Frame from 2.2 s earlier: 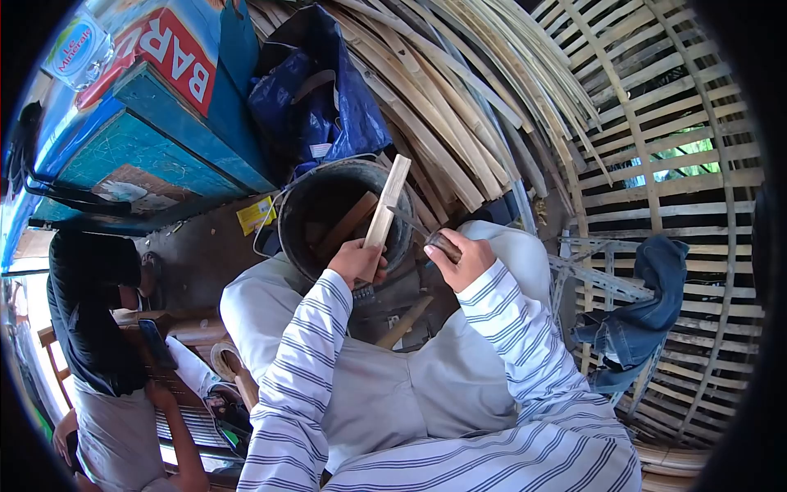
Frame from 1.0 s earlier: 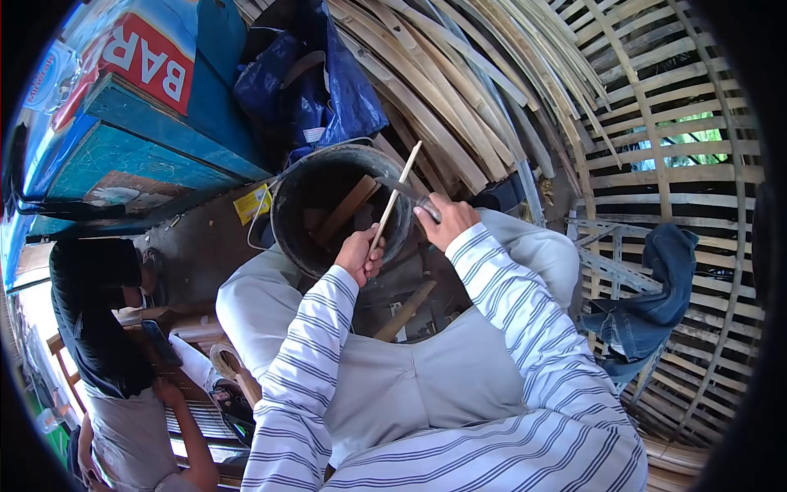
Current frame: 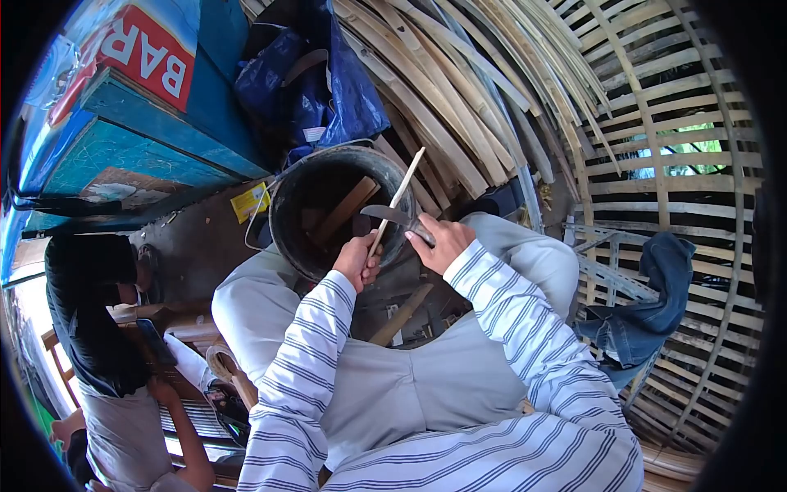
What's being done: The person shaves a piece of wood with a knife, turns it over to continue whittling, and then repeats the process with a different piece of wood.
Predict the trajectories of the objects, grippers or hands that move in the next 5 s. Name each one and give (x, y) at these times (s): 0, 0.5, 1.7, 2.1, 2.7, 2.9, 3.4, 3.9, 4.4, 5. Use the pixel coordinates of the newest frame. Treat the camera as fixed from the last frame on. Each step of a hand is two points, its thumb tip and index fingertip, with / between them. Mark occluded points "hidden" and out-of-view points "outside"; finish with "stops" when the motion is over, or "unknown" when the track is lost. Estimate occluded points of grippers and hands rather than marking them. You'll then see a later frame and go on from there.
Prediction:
short flat bamboo strip: (393, 204) (395, 202) (393, 206) (392, 208) (392, 185) (353, 223) (382, 196) (385, 199) (388, 202) (391, 201)
curved-blade knife: (406, 221) (414, 202) (418, 189) (444, 154) (416, 185) (396, 220) (437, 191) (397, 219) (390, 227) (402, 214)
left hand: (374, 227)/(377, 249) (372, 227)/(375, 249) (368, 233)/(372, 256) (369, 233)/(372, 257) (365, 224)/(332, 193) (327, 233)/(313, 178) (373, 238)/(361, 237) (376, 233)/(364, 242) (378, 241)/(369, 244) (383, 242)/(375, 247)
right hand: (412, 234)/(424, 222) (418, 215)/(429, 202) (424, 201)/(433, 188) (438, 164)/(448, 181) (410, 208)/(423, 186) (416, 225)/(413, 203) (430, 212)/(452, 193) (403, 241)/(408, 208) (400, 246)/(396, 221) (409, 235)/(410, 212)

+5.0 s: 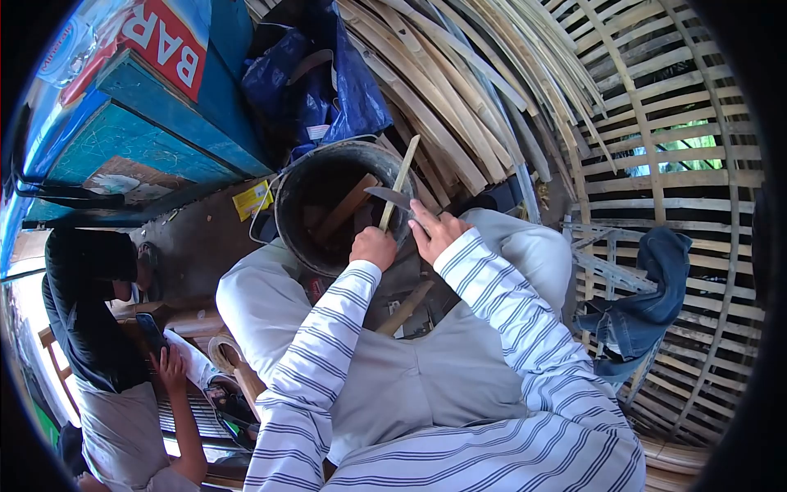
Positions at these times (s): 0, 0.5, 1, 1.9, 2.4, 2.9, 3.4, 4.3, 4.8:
curved-blade knife: (407, 204) (408, 201) (410, 208) (429, 184) (411, 202) (407, 199) (406, 210) (407, 201) (418, 188)
right hand: (414, 225)/(415, 202) (414, 219)/(414, 196) (418, 228)/(416, 204) (434, 198)/(437, 178) (419, 221)/(419, 198) (416, 215)/(413, 192) (418, 224)/(415, 201) (416, 219)/(414, 196) (424, 206)/(423, 184)

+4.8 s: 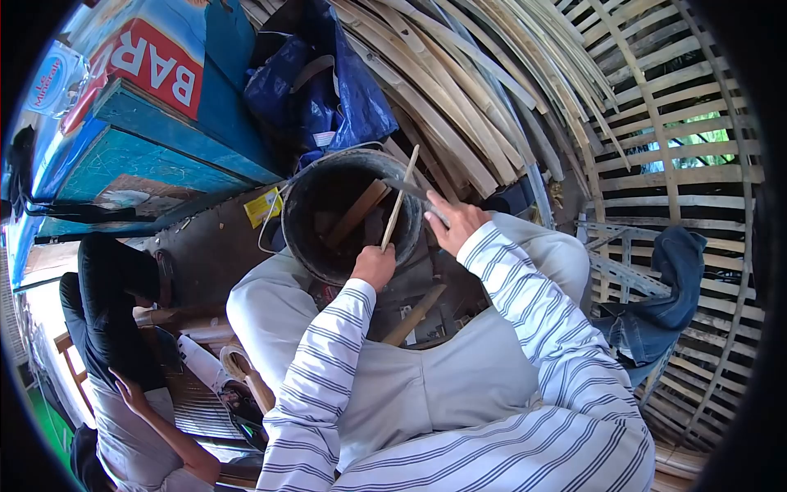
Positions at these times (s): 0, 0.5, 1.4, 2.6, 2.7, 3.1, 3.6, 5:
curved-blade knife: (423, 197) (409, 207) (405, 204) (412, 218) (416, 199) (408, 204) (407, 216) (415, 210)
right hand: (429, 215)/(428, 191) (417, 224)/(414, 199) (416, 223)/(412, 200) (422, 238)/(419, 213) (425, 217)/(425, 193) (418, 220)/(413, 196) (415, 234)/(416, 207) (424, 223)/(440, 211)

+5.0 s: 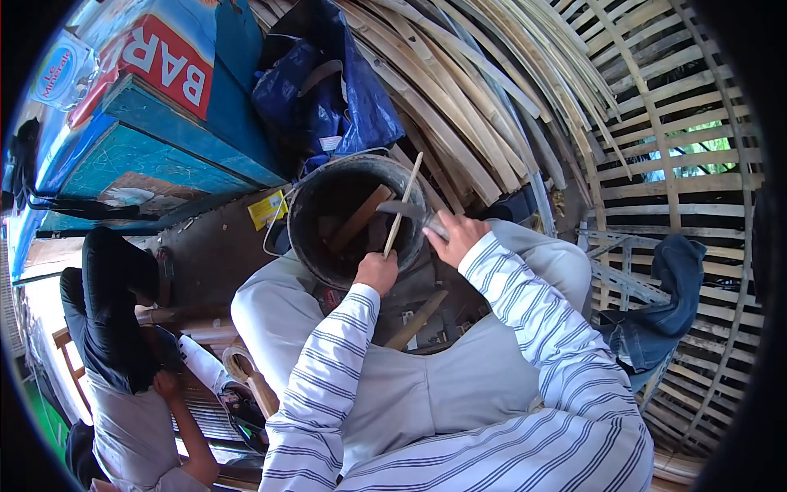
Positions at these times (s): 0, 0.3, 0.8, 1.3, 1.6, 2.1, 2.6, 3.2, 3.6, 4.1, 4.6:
curved-blade knife: (421, 216) (418, 217) (447, 177) (436, 228) (433, 199) (410, 223) (413, 221) (423, 199) (435, 185) (458, 176) (422, 232)
left hand: (391, 249)/(384, 265) (391, 249)/(385, 264) (392, 251)/(387, 267) (394, 234)/(396, 247) (391, 234)/(397, 254) (390, 227)/(391, 254) (391, 229)/(393, 252) (385, 236)/(374, 249) (382, 237)/(371, 248) (381, 239)/(371, 252) (392, 226)/(398, 245)
right hand: (430, 229)/(445, 217) (425, 232)/(440, 219) (446, 183)/(461, 178) (449, 246)/(460, 228) (437, 213)/(449, 197) (419, 238)/(428, 217) (421, 236)/(437, 217) (424, 214)/(444, 207) (430, 192)/(449, 191) (453, 182)/(472, 186) (426, 248)/(449, 241)

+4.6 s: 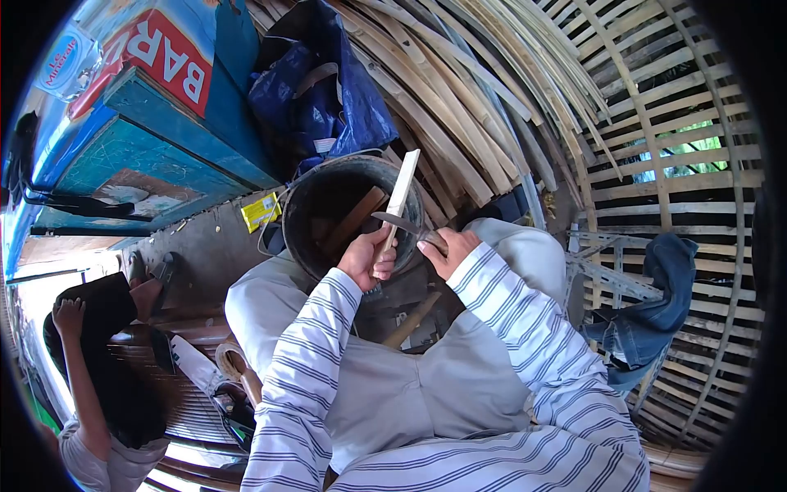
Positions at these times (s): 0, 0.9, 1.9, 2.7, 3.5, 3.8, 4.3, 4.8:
curved-blade knife: (416, 230) (415, 220) (413, 209) (436, 190) (438, 184) (415, 229) (419, 228) (422, 220)
left hand: (386, 224)/(392, 243) (379, 221)/(379, 245) (383, 229)/(382, 252) (382, 228)/(381, 251) (388, 234)/(390, 257) (389, 235)/(391, 258) (395, 234)/(390, 257) (396, 242)/(392, 263)
right hand: (421, 246)/(443, 239) (417, 234)/(438, 230) (420, 224)/(441, 219) (434, 200)/(454, 197) (433, 194)/(452, 198) (420, 239)/(443, 235) (422, 243)/(444, 240) (422, 235)/(444, 231)

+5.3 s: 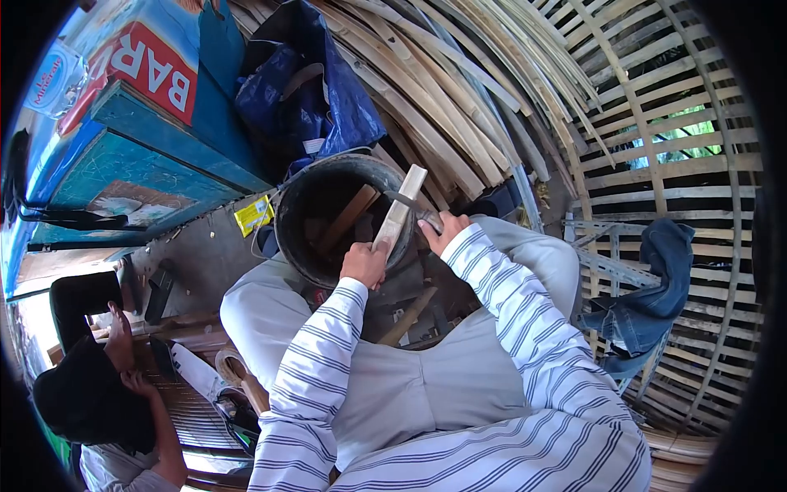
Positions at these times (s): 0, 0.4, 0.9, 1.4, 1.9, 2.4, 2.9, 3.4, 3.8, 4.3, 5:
curved-blade knife: (419, 210) (415, 223) (424, 204) (409, 233) (424, 203) (419, 207) (410, 229) (436, 199) (415, 231) (421, 209) (415, 213)
right hand: (419, 224)/(441, 220) (418, 240)/(438, 233) (426, 219)/(446, 214) (414, 250)/(435, 241) (428, 217)/(447, 212) (423, 223)/(444, 218) (415, 242)/(435, 233) (436, 212)/(455, 210) (416, 244)/(435, 235) (421, 222)/(441, 221) (418, 228)/(439, 224)

